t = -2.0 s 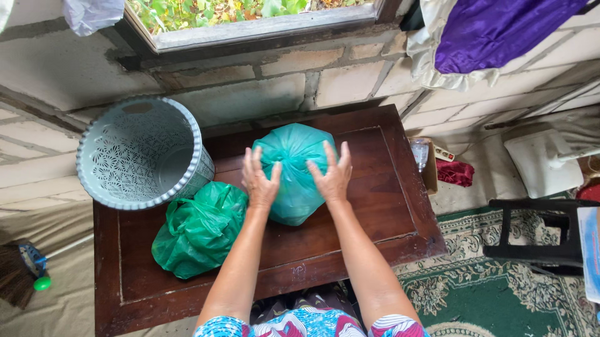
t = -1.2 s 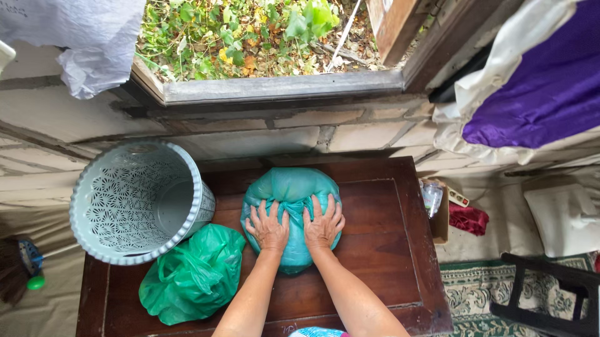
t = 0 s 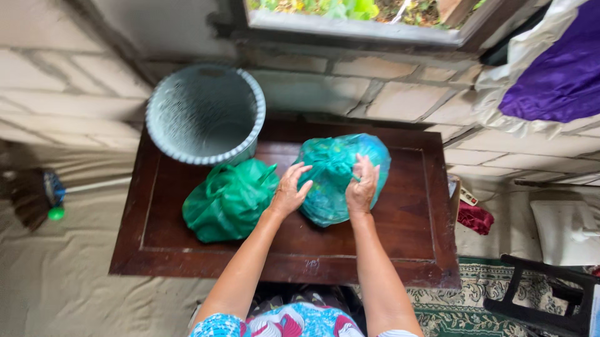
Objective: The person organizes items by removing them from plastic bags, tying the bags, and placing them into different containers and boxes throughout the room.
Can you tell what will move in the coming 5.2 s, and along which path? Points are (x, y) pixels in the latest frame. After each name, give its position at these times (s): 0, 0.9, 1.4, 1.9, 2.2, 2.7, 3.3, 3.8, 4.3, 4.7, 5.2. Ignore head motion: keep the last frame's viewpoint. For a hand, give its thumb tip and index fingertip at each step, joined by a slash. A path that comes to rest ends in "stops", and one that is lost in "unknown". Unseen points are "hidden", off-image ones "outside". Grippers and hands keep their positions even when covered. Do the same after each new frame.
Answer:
large full teal plastic bag: (341, 178) (332, 194) (333, 195) (330, 195) (324, 207) (318, 217) (249, 225) (248, 214) (243, 217) (208, 227) (143, 301)
small green plastic bag: (230, 201) (233, 200) (238, 200) (238, 206) (237, 208) (227, 222) (178, 240) (179, 234) (177, 238) (156, 271) outside
left hand: (310, 183)/(309, 166) (261, 200)/(238, 174) (262, 195)/(245, 184) (252, 193)/(243, 196) (238, 190)/(232, 197) (215, 203)/(215, 212) (155, 232)/(161, 228) (199, 232)/(171, 228) (180, 235)/(170, 243) (147, 275)/(143, 281) outside
right hand: (357, 166)/(355, 163) (322, 179)/(313, 163) (352, 189)/(356, 170) (312, 186)/(323, 178) (286, 196)/(303, 179) (269, 193)/(278, 182) (245, 200)/(248, 200) (232, 231)/(233, 203) (211, 210)/(219, 204) (172, 244)/(179, 233) (108, 324)/(110, 303)

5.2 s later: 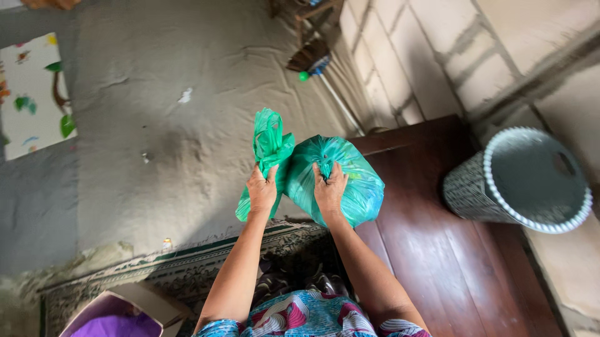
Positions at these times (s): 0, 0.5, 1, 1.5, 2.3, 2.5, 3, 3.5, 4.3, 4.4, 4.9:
large full teal plastic bag: (334, 182) (281, 173) (240, 172) (164, 223) outside outside outside outside outside outside outside
small green plastic bag: (266, 164) (209, 181) (173, 214) (97, 295) outside outside outside outside outside outside outside
left hand: (275, 164)/(267, 161) (218, 178)/(209, 176) (180, 209)/(170, 211) (104, 288)/(96, 292) outside outside outside outside outside outside outside
right hand: (314, 166)/(325, 159) (253, 165)/(260, 164) (211, 178)/(216, 170) (130, 238)/(135, 228) outside/(31, 331) outside outside outside outside outside outside

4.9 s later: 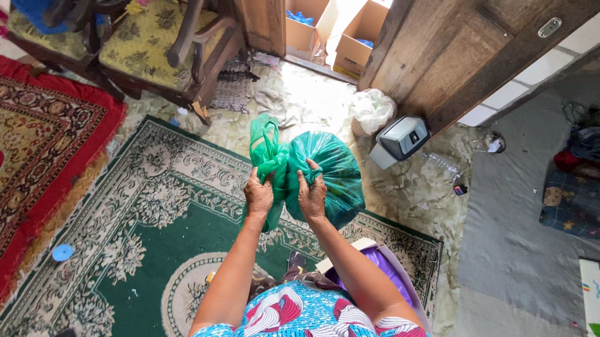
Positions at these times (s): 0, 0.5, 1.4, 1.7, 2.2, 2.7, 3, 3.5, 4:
large full teal plastic bag: (324, 178) (333, 161) (328, 119) (332, 98) (341, 84) (347, 64) (345, 58) (341, 40) (328, 30)
small green plastic bag: (267, 168) (283, 117) (282, 42) (294, 12) outside outside outside outside outside
left hand: (274, 170)/(269, 168) (285, 114)/(281, 112) (286, 34)/(284, 33) (295, 4)/(293, 3) outside outside outside outside outside
right hand: (299, 172)/(307, 160) (312, 120)/(320, 110) (310, 39)/(317, 34) (322, 11)/(328, 7) outside outside outside outside outside

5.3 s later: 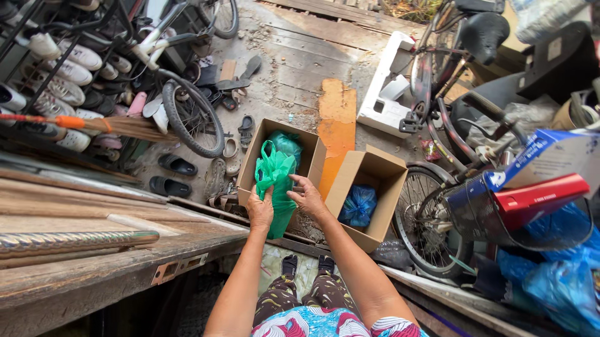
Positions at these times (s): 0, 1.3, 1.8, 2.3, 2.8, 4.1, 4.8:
small green plastic bag: (276, 187) (363, 217) (372, 211) (370, 203) (365, 204) stops
left hand: (272, 185)/(268, 184) (374, 218)/(372, 214) (381, 212)/(378, 210) (376, 201)/(376, 198) (366, 199)/(365, 194) (355, 239)/(358, 236) outside
right hand: (288, 194)/(290, 176) (377, 226)/(386, 228) (381, 219)/(387, 222) (377, 207)/(383, 209) (378, 211)/(379, 212) (379, 263)/(381, 260) outside

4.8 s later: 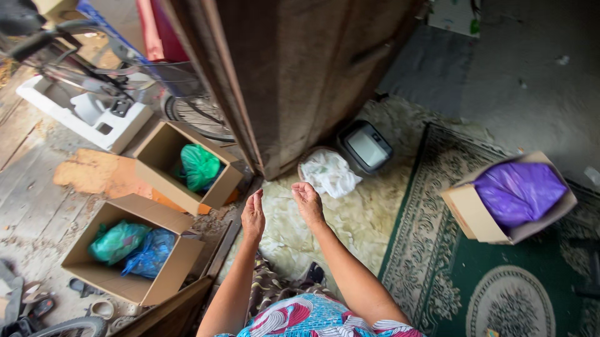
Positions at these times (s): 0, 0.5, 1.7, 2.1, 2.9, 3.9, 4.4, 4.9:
left hand: (256, 195)/(261, 191) (317, 202)/(320, 197) (375, 206)/(375, 201) (379, 204)/(378, 198) (333, 198)/(331, 193) (311, 184)/(303, 183) (314, 178)/(299, 179) (313, 187)/(299, 185)
right hand: (293, 191)/(294, 187) (357, 207)/(357, 203) (411, 234)/(414, 231) (427, 219)/(428, 216) (379, 196)/(379, 193) (339, 177)/(347, 170) (335, 178)/(352, 166) (347, 184)/(349, 179)

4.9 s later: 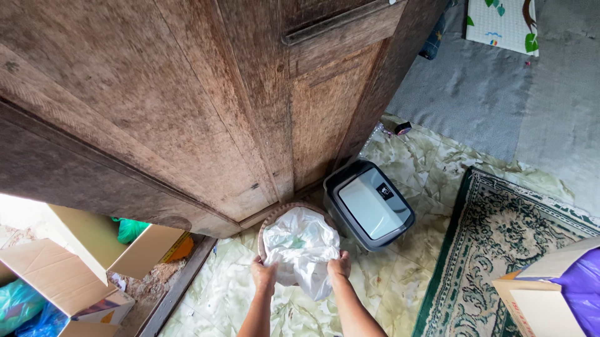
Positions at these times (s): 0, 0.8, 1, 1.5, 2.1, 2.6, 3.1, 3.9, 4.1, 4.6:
round brown basket with white plastic bag: (299, 246) (320, 293) (338, 320) outside outside outside outside outside outside outside
left hand: (278, 256)/(260, 250) (278, 311)/(255, 279) (283, 328)/(269, 288) outside/(353, 314) outside outside outside outside outside outside
right hand: (334, 256)/(338, 246) (367, 314)/(383, 295) outside/(408, 326) outside outside outside outside unknown

